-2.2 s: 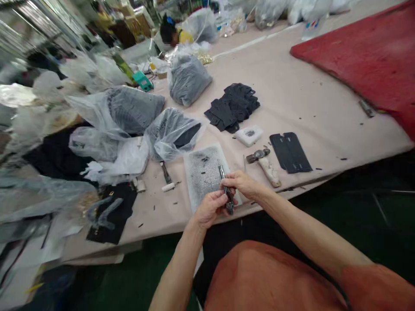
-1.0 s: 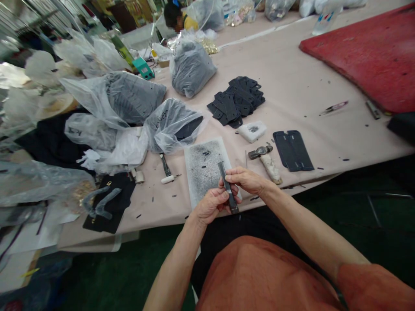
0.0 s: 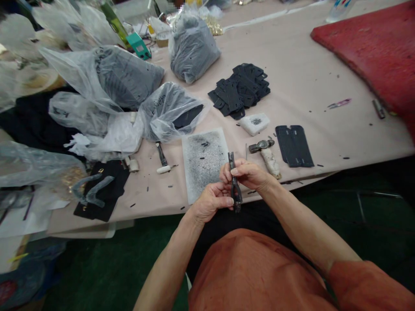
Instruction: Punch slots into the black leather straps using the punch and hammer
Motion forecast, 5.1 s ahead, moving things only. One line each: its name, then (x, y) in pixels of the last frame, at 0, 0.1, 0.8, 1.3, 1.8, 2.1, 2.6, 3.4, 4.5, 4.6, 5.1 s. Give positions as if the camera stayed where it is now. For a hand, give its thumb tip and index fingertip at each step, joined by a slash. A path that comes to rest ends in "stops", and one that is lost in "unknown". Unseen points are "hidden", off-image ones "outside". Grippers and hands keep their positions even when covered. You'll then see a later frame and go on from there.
metal slot punch: (235, 182) (235, 182) (234, 181) (226, 179) (222, 179) (223, 181) (221, 179) (210, 173) (205, 173) (202, 170) (197, 164)
left hand: (236, 202)/(238, 192) (236, 203)/(238, 192) (236, 201)/(237, 193) (231, 192)/(233, 188) (232, 193)/(229, 189) (230, 191)/(228, 189) (231, 189)/(227, 185) (222, 181)/(218, 183) (219, 180)/(215, 179) (212, 173)/(208, 174) (206, 168)/(203, 170)
right hand: (235, 175)/(231, 181) (235, 176)/(231, 181) (236, 171)/(231, 177) (219, 178)/(225, 178) (214, 178)/(225, 177) (216, 170)/(225, 177) (218, 165)/(221, 173) (227, 190)/(229, 188) (225, 193)/(222, 189) (233, 180)/(231, 179) (288, 151)/(298, 148)

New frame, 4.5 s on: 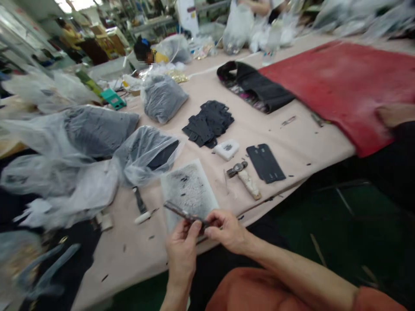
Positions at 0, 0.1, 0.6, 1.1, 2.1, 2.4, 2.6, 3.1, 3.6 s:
metal slot punch: (186, 215) (183, 211) (180, 204) (181, 203) (181, 210) (179, 202) (191, 191) (194, 192) (198, 190)
black leather strap: (269, 162) (269, 162) (267, 156) (267, 159) (214, 209) (214, 210) (216, 213) stops
left hand: (201, 221)/(199, 218) (193, 214)/(192, 213) (190, 206)/(188, 207) (190, 206)/(189, 207) (189, 211)/(190, 208) (189, 203)/(191, 200) (198, 193)/(200, 191) (202, 194)/(204, 191) (205, 191)/(207, 189)
right hand: (209, 233)/(207, 229) (216, 216)/(214, 214) (263, 169)/(271, 165) (264, 166)/(265, 168) (213, 205)/(217, 198) (214, 206)/(217, 195) (215, 209)/(220, 201) (213, 203)/(214, 194) (214, 202)/(214, 194)

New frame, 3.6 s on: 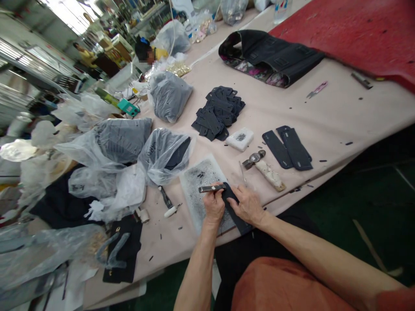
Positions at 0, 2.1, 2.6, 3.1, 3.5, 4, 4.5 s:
metal slot punch: (212, 187) hidden hidden (205, 193) (206, 189) (204, 187) (207, 188)
black leather strap: (236, 208) hidden hidden (226, 207) (234, 213) stops

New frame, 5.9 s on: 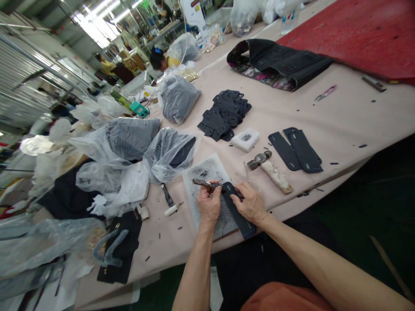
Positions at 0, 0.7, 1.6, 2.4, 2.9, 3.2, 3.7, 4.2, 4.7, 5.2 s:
metal slot punch: (207, 183) (208, 180) (208, 187) (213, 187) (218, 184) (220, 183) (221, 182) stops
hammer with white wrapped handle: (270, 170) (270, 170) (270, 170) (270, 170) (270, 170) (270, 170) (270, 170) (270, 172) (266, 174) (226, 177)
left hand: (219, 187)/(217, 183) (222, 182)/(216, 179) (218, 190)/(219, 185) (223, 188)/(225, 185) (225, 187)/(227, 184) (225, 187)/(227, 183) (225, 187)/(227, 184) (226, 187)/(227, 187) stops
right hand: (233, 195)/(232, 187) (233, 196)/(232, 190) (234, 195)/(232, 189) (234, 194)/(232, 188) (235, 196)/(233, 188) (237, 205)/(234, 191) (253, 192)/(250, 182) (274, 182)/(276, 170) (262, 177)/(263, 172) (246, 188)/(228, 159)

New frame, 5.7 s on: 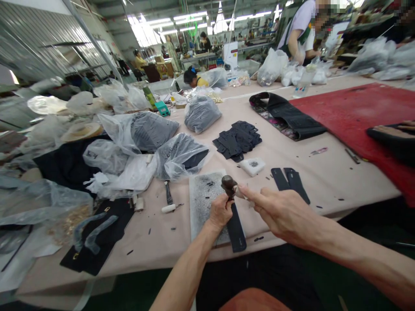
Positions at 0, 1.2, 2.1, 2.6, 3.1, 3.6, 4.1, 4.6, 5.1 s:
metal slot punch: (230, 199) (230, 194) (217, 186) (215, 196) (220, 201) (220, 201) (221, 199) stops
hammer with white wrapped handle: (243, 194) (271, 187) (275, 193) stops
black leather strap: (236, 228) (236, 228) (235, 222) (231, 209) (236, 223) stops
left hand: (229, 201)/(231, 201) (229, 201)/(232, 201) (223, 192)/(224, 194) (222, 202)/(223, 202) (226, 209)/(230, 205) (225, 209)/(230, 205) (226, 207)/(229, 203) stops
right hand: (260, 199)/(242, 179) (274, 195)/(273, 182) (238, 222)/(243, 222) (234, 208)/(238, 208) (240, 211)/(238, 203) (238, 200)/(236, 202) (254, 222)/(252, 225) (306, 237)/(301, 234) (243, 228)/(244, 228)

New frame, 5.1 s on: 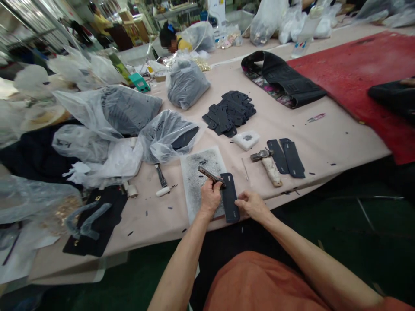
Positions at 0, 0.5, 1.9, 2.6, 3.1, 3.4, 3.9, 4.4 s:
metal slot punch: (211, 175) (207, 174) (215, 179) (221, 179) (223, 177) stops
hammer with white wrapped handle: (269, 166) (269, 166) (269, 166) (269, 166) (269, 166) (267, 164) (269, 164) (246, 169)
black leather strap: (230, 198) (227, 185) (219, 171) stops
right hand: (237, 201)/(238, 201) (233, 180)/(232, 182) (230, 188)/(228, 182) (231, 188)/(228, 182) (243, 182)/(242, 174) (264, 174)/(269, 163) (266, 170)/(267, 165) (259, 182)/(242, 157)

